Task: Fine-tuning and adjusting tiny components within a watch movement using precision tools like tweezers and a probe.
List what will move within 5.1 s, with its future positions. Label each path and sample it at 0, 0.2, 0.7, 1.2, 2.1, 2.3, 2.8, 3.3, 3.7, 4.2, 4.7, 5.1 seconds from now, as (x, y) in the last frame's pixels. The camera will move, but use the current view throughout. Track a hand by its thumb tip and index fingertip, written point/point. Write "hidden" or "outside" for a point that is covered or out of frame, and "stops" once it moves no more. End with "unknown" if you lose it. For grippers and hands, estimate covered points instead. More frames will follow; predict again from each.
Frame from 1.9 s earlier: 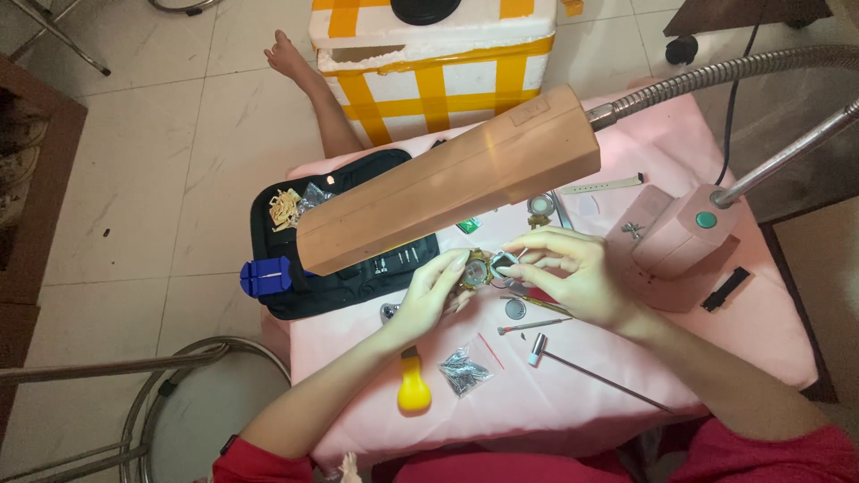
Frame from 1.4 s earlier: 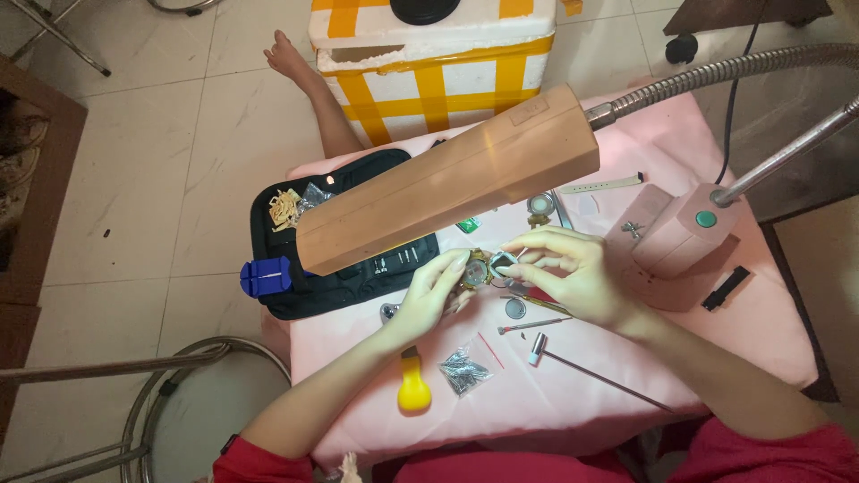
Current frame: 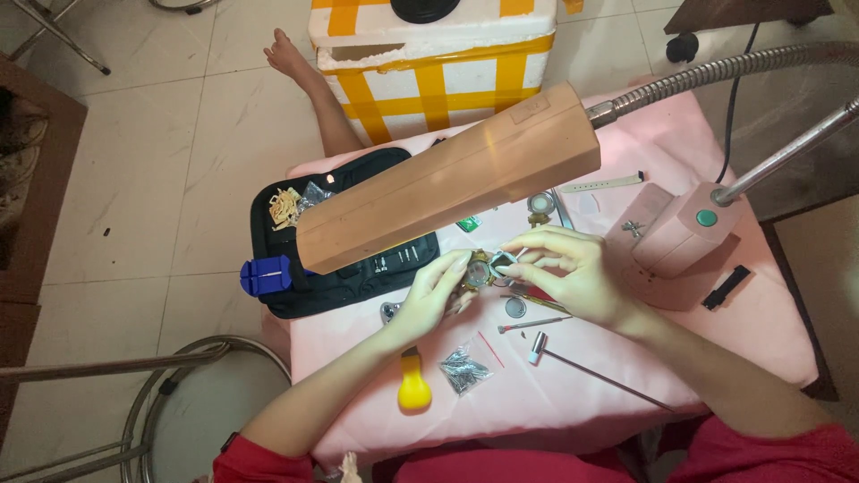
watch movement with green circuit board: (502, 263) (502, 263) (498, 266) (495, 272) (492, 272) (494, 270) (488, 271) (485, 274) (488, 269) (481, 282) (491, 284) (494, 288)
left hand: (456, 260)/(480, 250) (456, 260)/(480, 251) (454, 258)/(478, 249) (459, 264)/(485, 256) (452, 260)/(484, 247) (453, 262)/(485, 249) (467, 267)/(491, 253) (463, 264)/(490, 252) (462, 265)/(490, 258) stops
right hand: (512, 268)/(507, 249) (513, 267)/(508, 248) (509, 269)/(503, 253) (502, 276)/(500, 260) (508, 273)/(505, 252) (510, 266)/(501, 249) (505, 266)/(498, 254) (502, 273)/(490, 260) (505, 270)/(498, 257) (504, 294)/(487, 289) (502, 292)/(497, 279) (504, 295)/(496, 276)

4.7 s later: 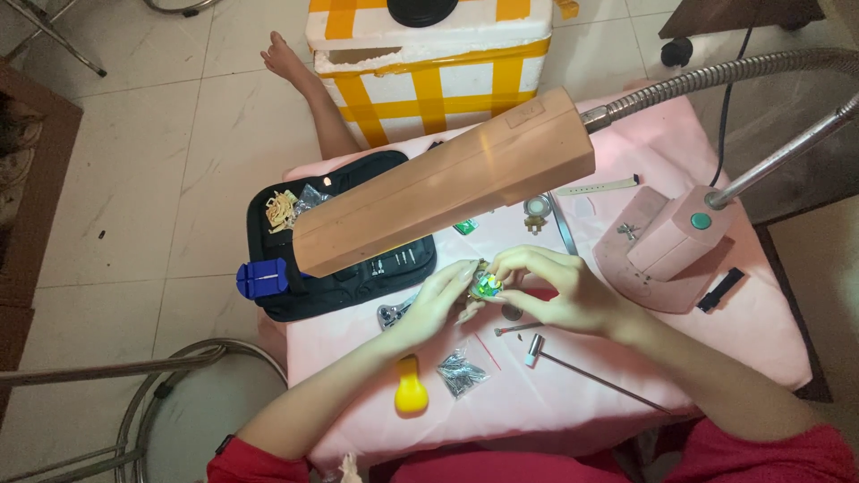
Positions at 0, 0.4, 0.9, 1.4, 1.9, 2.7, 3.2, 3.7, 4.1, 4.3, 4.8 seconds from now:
gold watch case: (478, 283) (480, 282) (479, 283) (476, 282) (476, 282) (481, 273) (479, 277) (480, 278) (482, 265) (489, 267) (490, 270)
left hand: (466, 268)/(488, 264) (468, 268)/(492, 264) (463, 266)/(491, 261) (462, 264)/(490, 258) (463, 267)/(490, 256) (466, 272)/(491, 259) (458, 267)/(483, 254) (457, 268)/(486, 256) (465, 278)/(488, 246) (472, 286)/(489, 252) (478, 294)/(492, 254)
right hand: (499, 293)/(494, 280) (501, 297)/(493, 277) (489, 290)/(489, 261) (490, 284)/(484, 268) (496, 277)/(490, 280) (501, 262)/(498, 246) (482, 287)/(483, 268) (488, 289)/(482, 270) (493, 281)/(483, 234) (494, 283)/(478, 237) (502, 274)/(480, 238)

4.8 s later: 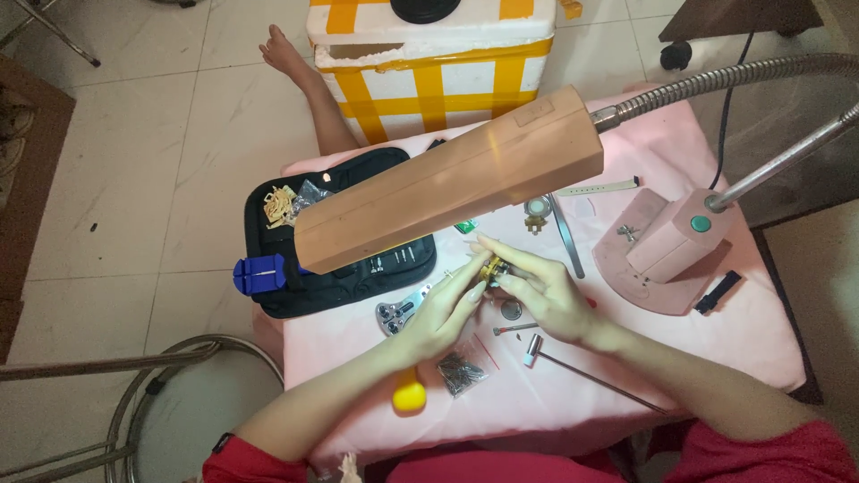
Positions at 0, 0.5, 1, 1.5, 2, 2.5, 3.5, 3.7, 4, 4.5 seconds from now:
watch movement with green circuit board: (498, 271) (490, 270) (485, 270) stops
left hand: (478, 293)/(492, 253) (483, 290)/(491, 252) (461, 267)/(482, 253) (460, 264)/(489, 259) (462, 264)/(487, 259) (461, 265)/(483, 258) (469, 264)/(481, 256) stops
right hand: (502, 273)/(480, 237) (493, 271)/(481, 236) (490, 282)/(489, 254) (489, 282)/(482, 254) (492, 278)/(481, 258) (486, 274)/(478, 253) (495, 271)/(476, 254) (499, 266)/(478, 253) (494, 272)/(480, 255) (499, 283)/(486, 260)

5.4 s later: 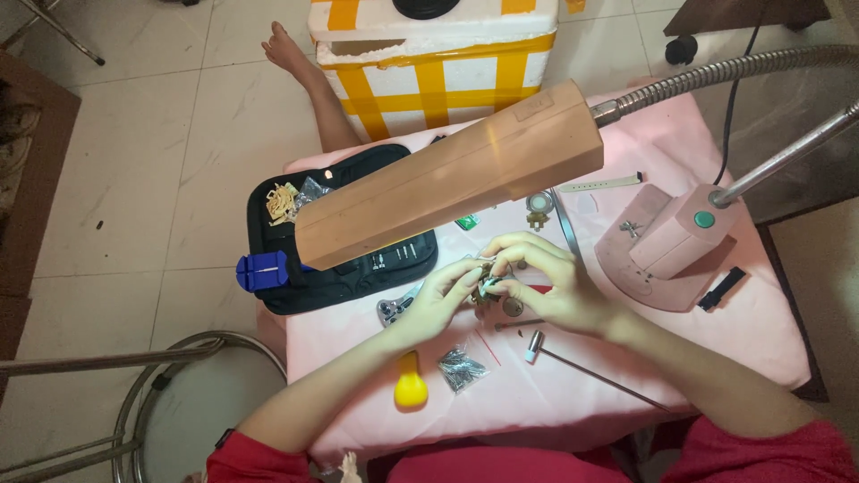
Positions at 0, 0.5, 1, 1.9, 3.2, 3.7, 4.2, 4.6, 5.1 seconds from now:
gold watch case: (485, 284) (485, 284) (484, 285) (483, 284) (475, 277) (471, 278) (470, 280) (469, 287) (461, 287)
watch movement with green circuit board: (487, 286) (489, 287) (488, 289) (484, 285) (475, 282) (471, 282) (472, 284) (471, 294) (468, 296)
left hand: (476, 271)/(499, 272) (481, 279)/(507, 273) (481, 276)/(508, 274) (470, 275)/(493, 279) (471, 268)/(502, 261) (462, 266)/(486, 254) (464, 270)/(495, 264) (456, 258)/(491, 257) (448, 254)/(487, 251)
right hand: (493, 284)/(496, 273) (496, 280)/(498, 274) (496, 282)/(496, 275) (491, 287)/(485, 280) (486, 285)/(483, 275) (488, 284)/(474, 275) (481, 284)/(475, 270) (480, 289)/(466, 281) (475, 304)/(460, 283)

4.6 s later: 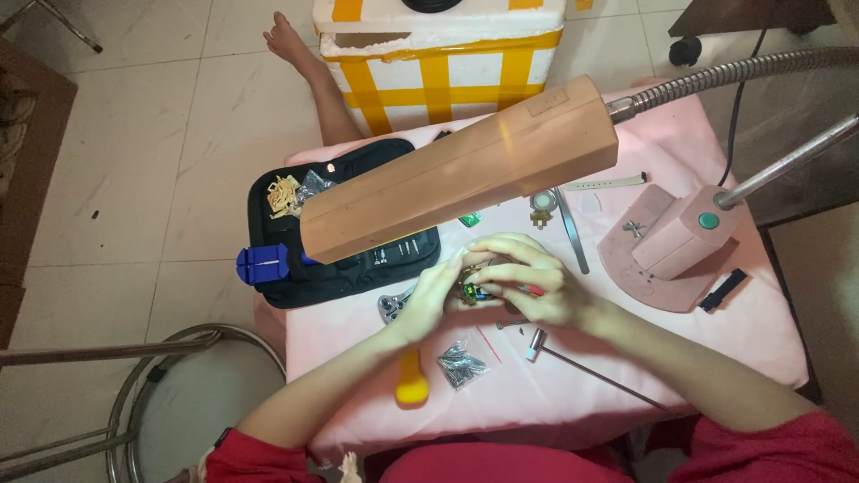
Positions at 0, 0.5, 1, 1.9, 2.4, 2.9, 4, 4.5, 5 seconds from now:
gold watch case: (471, 283) (462, 283) (474, 273) (478, 270) (478, 272) (487, 274) stops
watch movement with green circuit board: (474, 290) (471, 292) (476, 277) (482, 273) (481, 275) (489, 274) (491, 271) (490, 270) (488, 276)
left hand: (459, 253)/(494, 253) (450, 249)/(489, 247) (460, 267)/(481, 246) (465, 272)/(487, 252) (470, 274)/(490, 252) (477, 289)/(501, 265) (484, 297)/(484, 237) (491, 293)/(484, 251) (487, 294)/(483, 254)
right hand: (483, 285)/(470, 277) (477, 300)/(463, 279) (483, 281)/(470, 266) (494, 275)/(473, 249) (488, 280)/(472, 251) (484, 275)/(477, 249) (495, 269)/(499, 217) (491, 273)/(473, 237) (503, 291)/(475, 256)

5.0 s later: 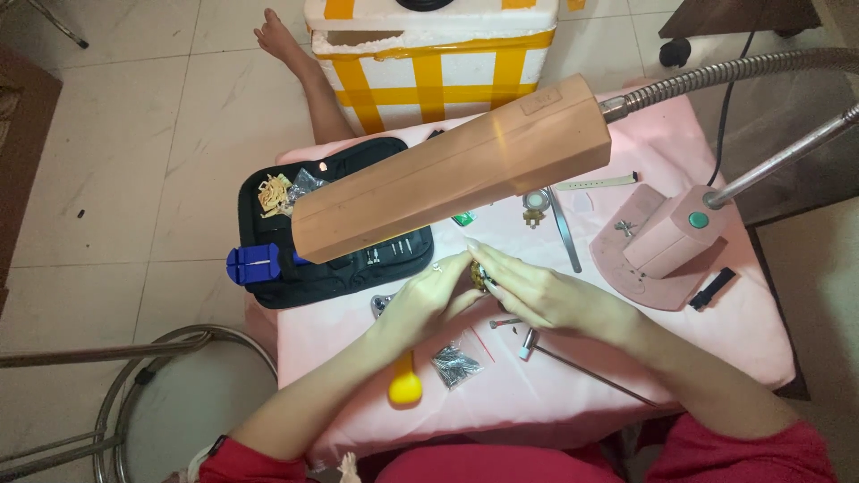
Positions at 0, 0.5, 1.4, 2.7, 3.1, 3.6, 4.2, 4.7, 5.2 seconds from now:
gold watch case: (478, 276) (479, 273) (497, 273) (496, 271) (498, 273) (495, 272) (484, 268) (481, 275) (479, 276)
watch movement with green circuit board: (483, 275) (486, 271) (501, 270) (501, 271) (503, 271) (499, 271) (487, 267) (481, 275) (479, 276)
left hand: (482, 293)/(478, 253) (474, 288)/(475, 250) (491, 296)/(496, 249) (486, 293)/(491, 256) (488, 293)/(490, 255) (492, 296)/(489, 256) (489, 286)/(479, 245) (470, 265)/(479, 276) (472, 269)/(475, 277)
right hand: (498, 290)/(471, 254) (498, 286)/(471, 249) (498, 268)/(481, 244) (502, 286)/(488, 241) (503, 283)/(487, 245) (492, 279)/(481, 247) (498, 261)/(482, 239) (491, 268)/(477, 247) (486, 271)/(474, 251)

